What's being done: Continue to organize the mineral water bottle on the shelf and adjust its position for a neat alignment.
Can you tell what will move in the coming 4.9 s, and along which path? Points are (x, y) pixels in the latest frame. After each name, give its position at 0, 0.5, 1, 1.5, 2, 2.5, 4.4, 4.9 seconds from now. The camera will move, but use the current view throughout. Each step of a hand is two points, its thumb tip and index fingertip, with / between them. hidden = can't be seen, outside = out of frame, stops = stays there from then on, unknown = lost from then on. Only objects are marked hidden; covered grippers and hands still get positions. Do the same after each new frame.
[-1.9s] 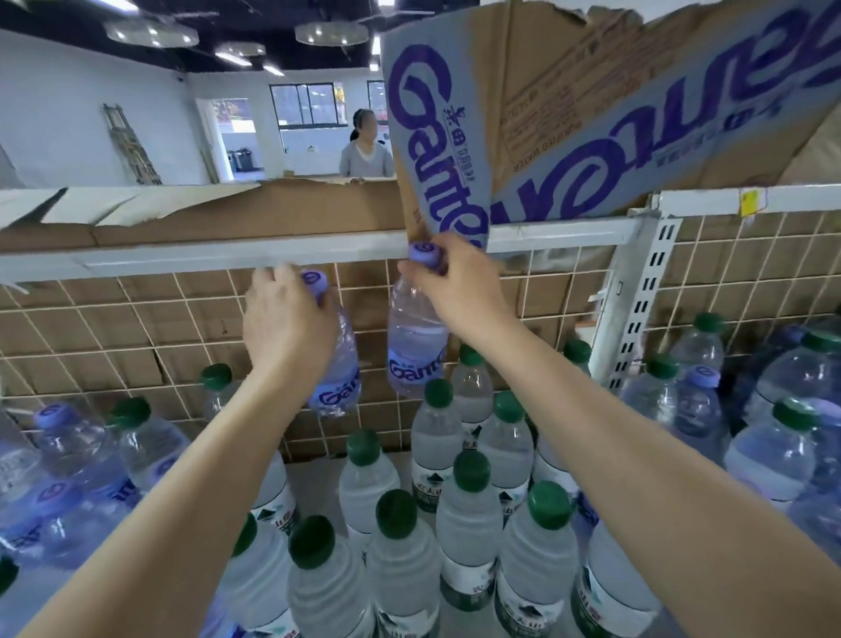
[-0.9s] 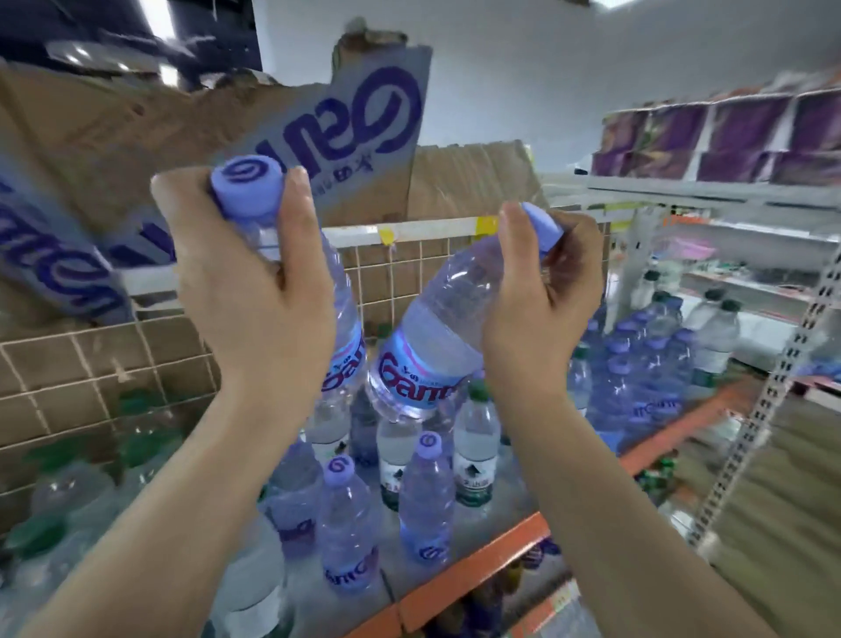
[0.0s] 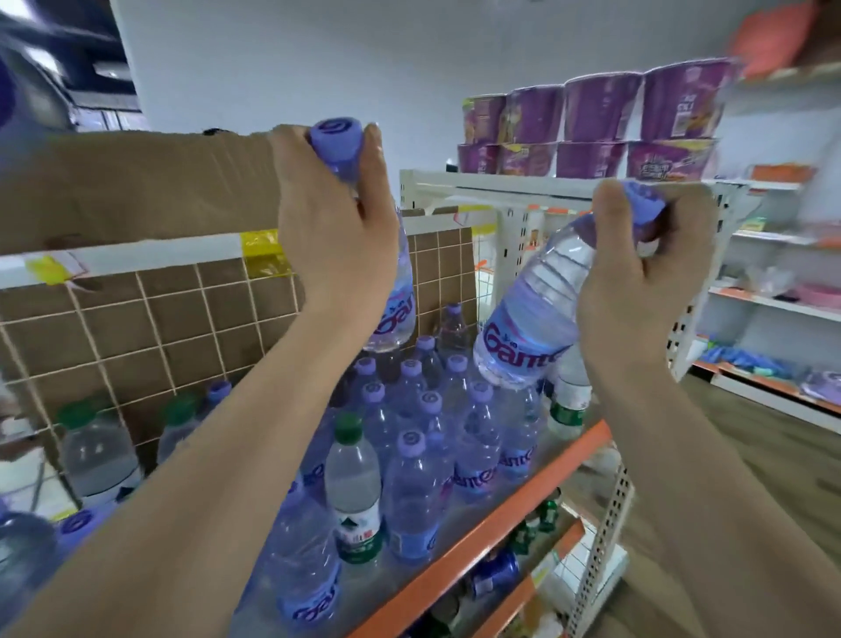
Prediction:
blue-capped Ganten water bottle: (392, 283) (444, 244) (442, 295) (453, 335) (456, 343) (456, 325) hidden hidden
blue-capped Ganten water bottle: (545, 303) (518, 202) (515, 244) (508, 299) (525, 283) (525, 283) hidden hidden
left hand: (362, 128)/(332, 143) (433, 178)/(405, 186) (439, 258)/(426, 262) (448, 323)/(439, 317) (452, 322)/(444, 323) (527, 338)/(510, 338) unknown
right hand: (617, 176)/(637, 212) (524, 179)/(534, 198) (470, 241)/(486, 248) (487, 311)/(496, 313) (507, 285)/(510, 291) (560, 330)/(576, 320) unknown

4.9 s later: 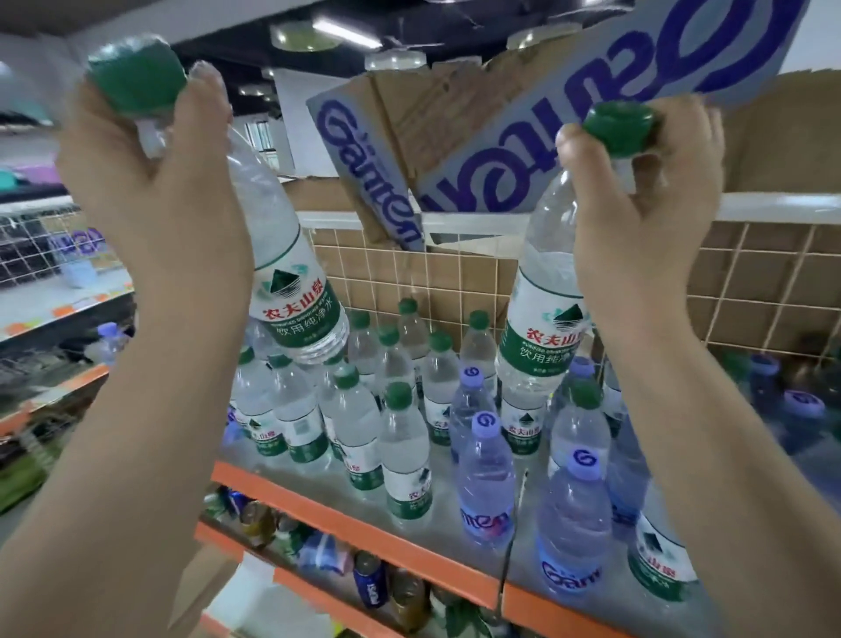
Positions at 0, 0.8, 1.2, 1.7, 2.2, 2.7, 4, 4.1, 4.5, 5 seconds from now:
green-capped Nongfu water bottle: hidden (278, 253) (300, 306) (312, 338) (312, 339) (312, 339) hidden hidden hidden hidden
green-capped Nongfu water bottle: (555, 283) (309, 227) (316, 283) (338, 326) (323, 321) (323, 321) hidden hidden hidden hidden
blue-capped Ganten water bottle: hidden (228, 406) (228, 406) (228, 406) (228, 406) (240, 396) hidden hidden hidden (631, 257)
blue-capped Ganten water bottle: hidden hidden (222, 340) (222, 340) (222, 340) (222, 340) hidden hidden hidden (840, 289)
right hand: (587, 127)/(607, 144) (315, 159)/(351, 166) (316, 251)/(339, 245) (342, 309)/(355, 300) (278, 281)/(295, 276) (207, 307)/(221, 303) unknown

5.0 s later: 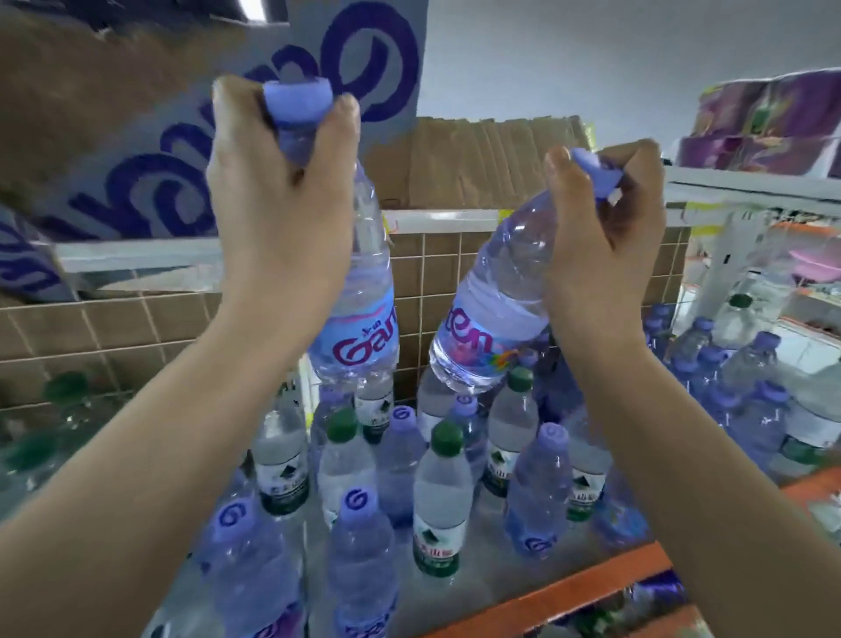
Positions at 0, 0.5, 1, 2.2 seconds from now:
blue-capped Ganten water bottle: (352, 283) (554, 234) (527, 262) (404, 409)
blue-capped Ganten water bottle: (502, 289) (615, 263) (583, 342) (540, 379)
left hand: (346, 83)/(317, 104) (536, 130)/(526, 143) (485, 178)/(489, 193) (396, 392)/(392, 384)
right hand: (558, 160)/(590, 196) (634, 176)/(648, 195) (558, 288)/(575, 291) (520, 360)/(546, 357)

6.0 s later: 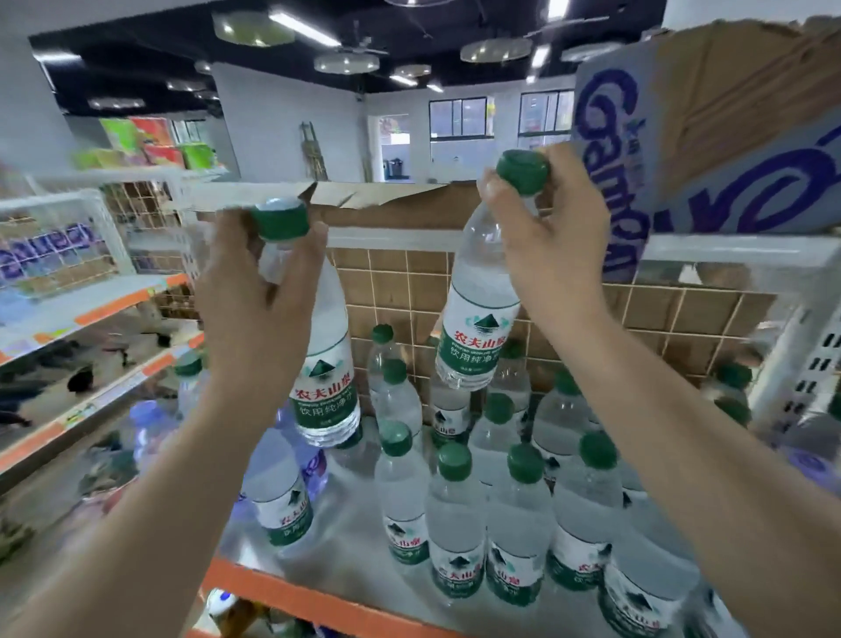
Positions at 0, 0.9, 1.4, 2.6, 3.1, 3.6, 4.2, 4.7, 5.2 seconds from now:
green-capped Nongfu water bottle: (313, 342) (357, 448) (355, 441) (355, 441) (355, 441) hidden hidden hidden hidden
green-capped Nongfu water bottle: (481, 287) (437, 424) (388, 415) (388, 415) (388, 415) hidden hidden hidden hidden
blue-capped Ganten water bottle: (155, 434) (155, 434) (155, 434) (138, 448) (57, 369) (388, 403) outside outside outside
blue-capped Ganten water bottle: hidden (279, 403) hidden (263, 407) (197, 313) (610, 414) outside outside outside
left hand: (306, 219)/(288, 225) (356, 390)/(344, 386) (288, 354)/(291, 350) (144, 379)/(141, 388) (90, 260)/(109, 274) (434, 215)/(441, 259) outside outside outside
right hand: (488, 172)/(508, 188) (427, 396)/(445, 385) (352, 354)/(366, 352) (260, 385)/(271, 380) (235, 236)/(242, 242) (625, 232)/(646, 269) outside outside outside

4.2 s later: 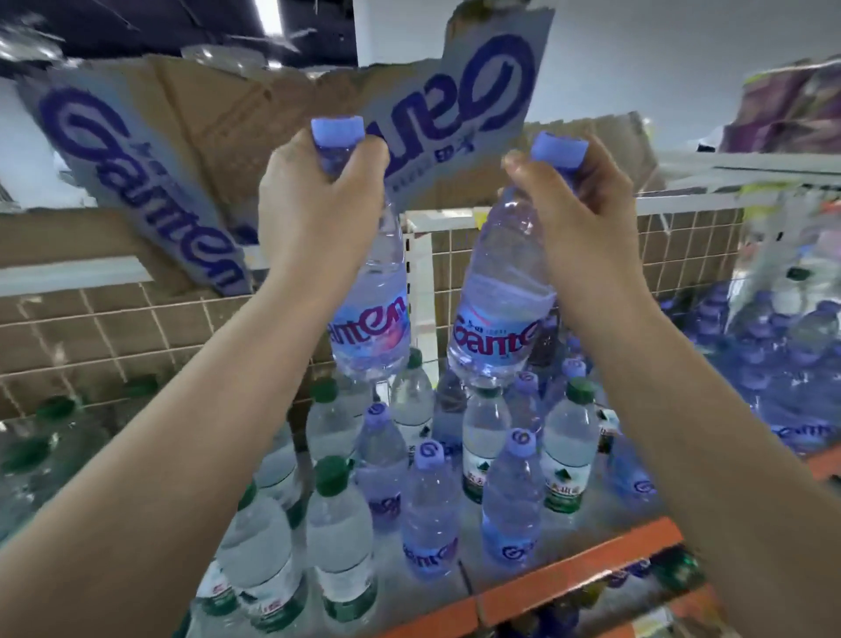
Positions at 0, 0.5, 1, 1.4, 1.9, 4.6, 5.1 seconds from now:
blue-capped Ganten water bottle: (365, 276) (484, 258) (479, 333) (469, 358) hidden hidden hidden
blue-capped Ganten water bottle: (506, 276) (565, 270) (541, 348) (538, 364) (542, 358) hidden hidden
green-capped Nongfu water bottle: hidden (614, 391) (614, 391) (614, 391) (614, 391) outside outside
green-capped Nongfu water bottle: hidden hidden (587, 317) (587, 317) (587, 317) outside outside
left hand: (365, 150)/(360, 182) (513, 203)/(505, 210) (504, 293)/(476, 308) (485, 347)/(464, 346) (536, 299)/(523, 301) unknown
right hand: (507, 158)/(523, 172) (541, 216)/(552, 219) (514, 326)/(519, 313) (527, 341)/(521, 338) (586, 273)/(582, 278) outside/(34, 432) outside

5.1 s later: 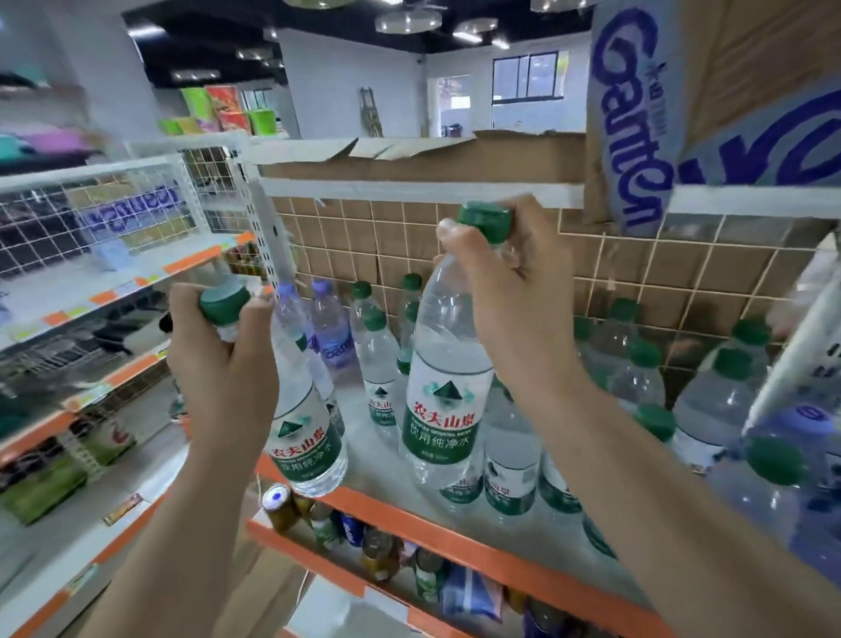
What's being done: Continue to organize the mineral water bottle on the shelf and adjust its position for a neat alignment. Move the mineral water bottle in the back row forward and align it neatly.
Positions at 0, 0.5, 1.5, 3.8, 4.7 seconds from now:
green-capped Nongfu water bottle: (296, 408) (222, 383) (243, 375) hidden hidden
green-capped Nongfu water bottle: (449, 362) (322, 382) (326, 387) hidden hidden
left hand: (257, 291)/(240, 302) (220, 302)/(202, 310) (251, 328)/(231, 321) unknown
right hand: (443, 227)/(459, 235) (307, 337)/(325, 333) (315, 322)/(333, 326) unknown

